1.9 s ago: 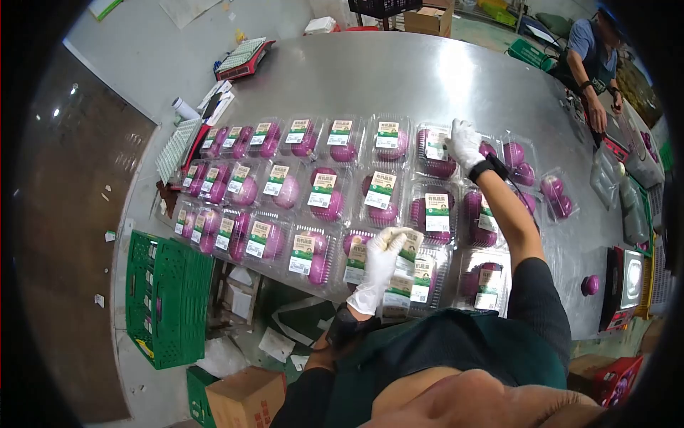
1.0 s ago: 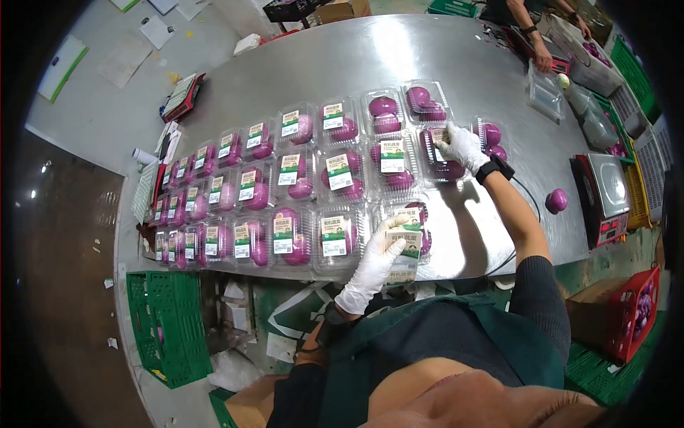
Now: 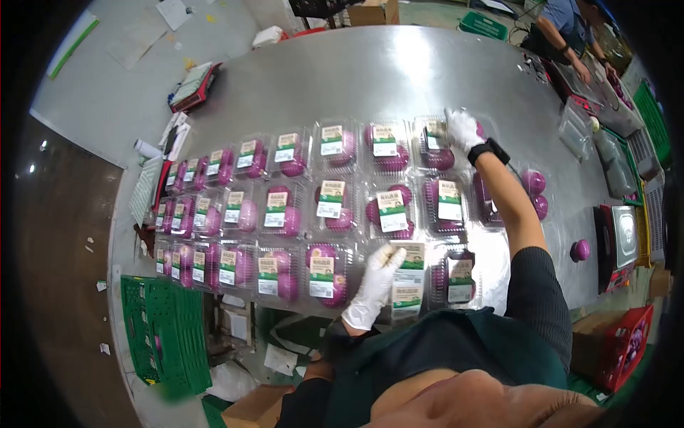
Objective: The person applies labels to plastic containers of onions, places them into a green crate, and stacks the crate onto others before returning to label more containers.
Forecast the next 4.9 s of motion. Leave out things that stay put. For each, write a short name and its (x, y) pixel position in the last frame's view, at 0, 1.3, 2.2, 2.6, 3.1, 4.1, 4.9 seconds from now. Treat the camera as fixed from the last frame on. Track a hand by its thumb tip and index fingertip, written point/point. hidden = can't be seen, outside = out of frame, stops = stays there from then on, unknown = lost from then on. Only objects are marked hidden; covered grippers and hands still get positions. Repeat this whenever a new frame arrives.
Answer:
strip of product labels: (407, 280) (483, 363) (488, 371) (507, 314) (509, 306) (451, 342) (283, 345)
green and white product label: hidden (479, 320) (502, 274) stops
green and white product label: hidden hidden hidden (510, 293) (519, 267) (486, 135) (486, 135)
left hand: (403, 250)/(407, 244) (491, 335)/(487, 333) (497, 342)/(498, 340) (511, 286)/(517, 272) (520, 261)/(501, 237) (449, 341)/(447, 336) (279, 336)/(280, 339)
right hand: (440, 129)/(453, 113) (510, 316)/(507, 313) (503, 361)/(496, 345) (527, 278)/(521, 267) (529, 247)/(528, 243) (457, 335)/(452, 325) (281, 338)/(279, 339)

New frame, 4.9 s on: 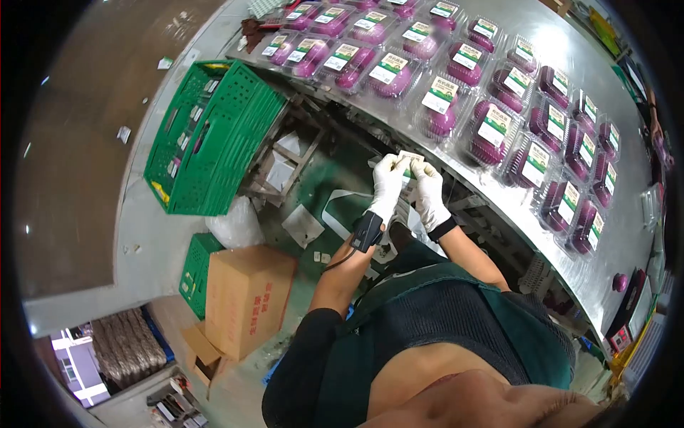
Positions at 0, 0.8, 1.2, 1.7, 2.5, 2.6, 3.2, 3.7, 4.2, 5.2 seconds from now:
sheet of small green stickers: outside outside (276, 2) (282, 0) (276, 103) (283, 108) (285, 104) (264, 100) (259, 95) (318, 106)
left hand: (408, 159)/(405, 163) (281, 68)/(289, 70) (243, 8)/(242, 7) outside (221, 62)/(225, 61) (235, 64)/(238, 67) (247, 50)/(248, 54) (228, 64)/(228, 67) (227, 60)/(228, 62) (288, 50)/(293, 53)
right hand: (414, 160)/(410, 161) (430, 162)/(428, 170) (360, 48)/(360, 60) (337, 49)/(339, 56) (268, 55)/(271, 60) (275, 63)/(279, 73) (262, 58)/(265, 55) (277, 32)/(287, 18) (307, 32)/(312, 24) (361, 40)/(369, 36)

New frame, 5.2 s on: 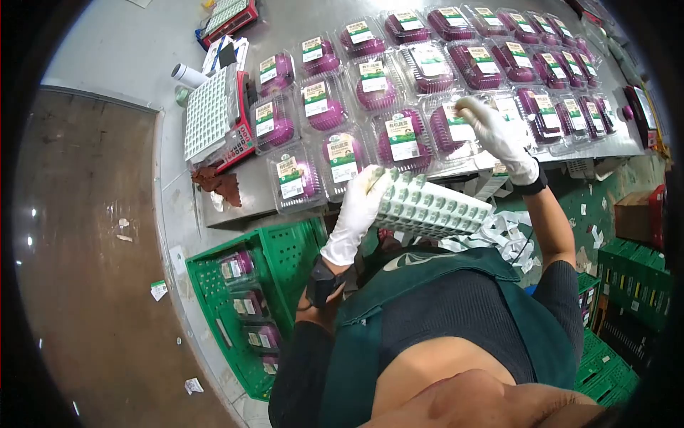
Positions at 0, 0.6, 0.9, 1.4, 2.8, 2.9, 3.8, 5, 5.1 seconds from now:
sheet of small green stickers: (430, 207) (461, 217) (454, 220) (482, 207) (340, 171) (304, 172) (266, 164) (287, 169) (293, 164)
left hand: (388, 177)/(391, 176) (432, 184)/(434, 182) (423, 188)/(426, 191) (450, 180)/(452, 184) (273, 172)/(281, 168) (251, 177)/(251, 172) (227, 159)/(227, 157) (237, 157)/(238, 157) (239, 152)/(242, 151)
right hand: (462, 115)/(458, 105) (437, 176)/(438, 170) (512, 102)/(518, 85) (536, 92)/(540, 80) (390, 131)/(386, 121) (350, 130)/(350, 128) (258, 125)/(263, 126) (372, 61)/(382, 49) (393, 49)/(405, 43)

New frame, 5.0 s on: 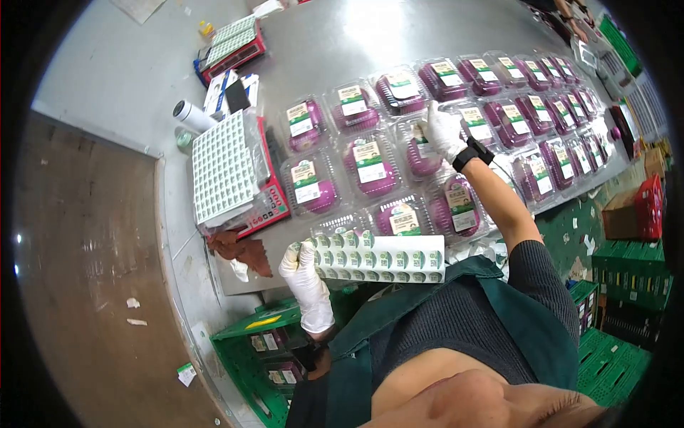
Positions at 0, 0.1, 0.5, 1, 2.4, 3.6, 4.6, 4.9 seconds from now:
sheet of small green stickers: (376, 259) (384, 253) (435, 206) (428, 207) (393, 202) (501, 151) (556, 154) (549, 160)
left hand: (306, 243)/(307, 243) (312, 238)/(315, 237) (372, 175)/(372, 173) (360, 177)/(365, 175) (317, 184)/(327, 180) (459, 123)/(463, 123) (531, 139)/(522, 127) (520, 136)/(516, 134)
right hand: (423, 121)/(432, 109) (445, 110)/(454, 104) (473, 106)/(480, 105) (402, 175)/(394, 165) (429, 55)/(436, 54) (477, 56)/(480, 48) (569, 130)/(566, 124) (564, 133)/(563, 143)

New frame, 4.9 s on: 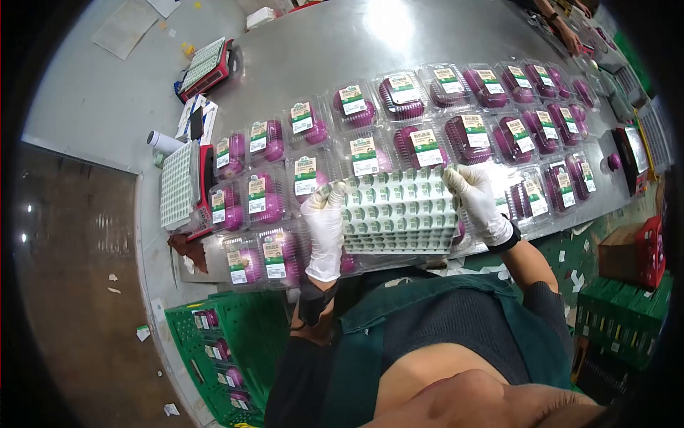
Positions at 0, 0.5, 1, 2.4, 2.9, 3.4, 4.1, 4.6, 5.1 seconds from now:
sheet of small green stickers: (400, 212) (388, 233) (386, 238) (426, 235) (401, 256) (390, 258) (401, 254) (445, 235) (517, 230)
left hand: (345, 185)/(344, 182) (332, 185)/(337, 190) (332, 204)/(336, 203) (374, 212)/(374, 211) (347, 237)/(348, 234) (335, 235)/(335, 230) (349, 222)/(350, 226) (396, 204)/(397, 208) (487, 205)/(485, 205)
right hand: (448, 172)/(446, 186) (406, 187)/(406, 182) (442, 128)/(440, 133) (518, 118)/(524, 116) (484, 186)/(477, 177) (458, 201)/(457, 191) (462, 198)/(454, 191) (563, 171)/(564, 178) (583, 160)/(584, 160)

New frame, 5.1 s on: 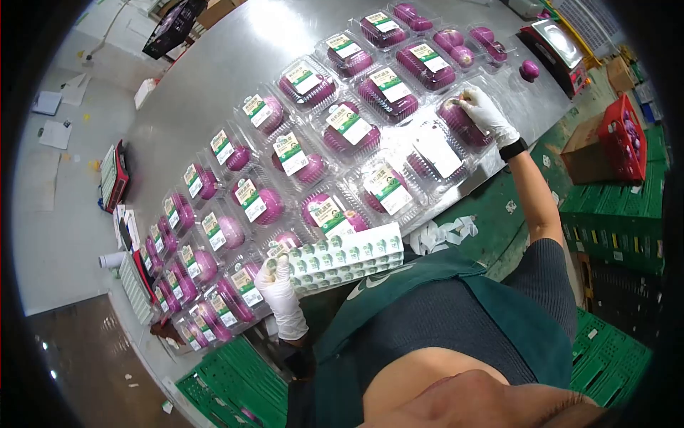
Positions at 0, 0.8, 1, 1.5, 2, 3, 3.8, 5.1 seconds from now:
sheet of small green stickers: (344, 258) (335, 224) (330, 225) (320, 227) (338, 221) (330, 174) (311, 155) (207, 257)
left hand: (285, 255)/(287, 255) (278, 212)/(281, 209) (264, 209)/(271, 206) (262, 193)/(273, 191) (271, 206)/(283, 207) (262, 169)/(276, 169) (266, 136)/(271, 132) (180, 278)/(179, 272)
right hand: (459, 100)/(462, 98) (360, 188)/(350, 165) (351, 189)/(358, 193) (282, 189)/(282, 182) (383, 61)/(383, 45) (369, 12)/(374, 4) (331, 34)/(332, 34) (311, 24)/(307, 13)

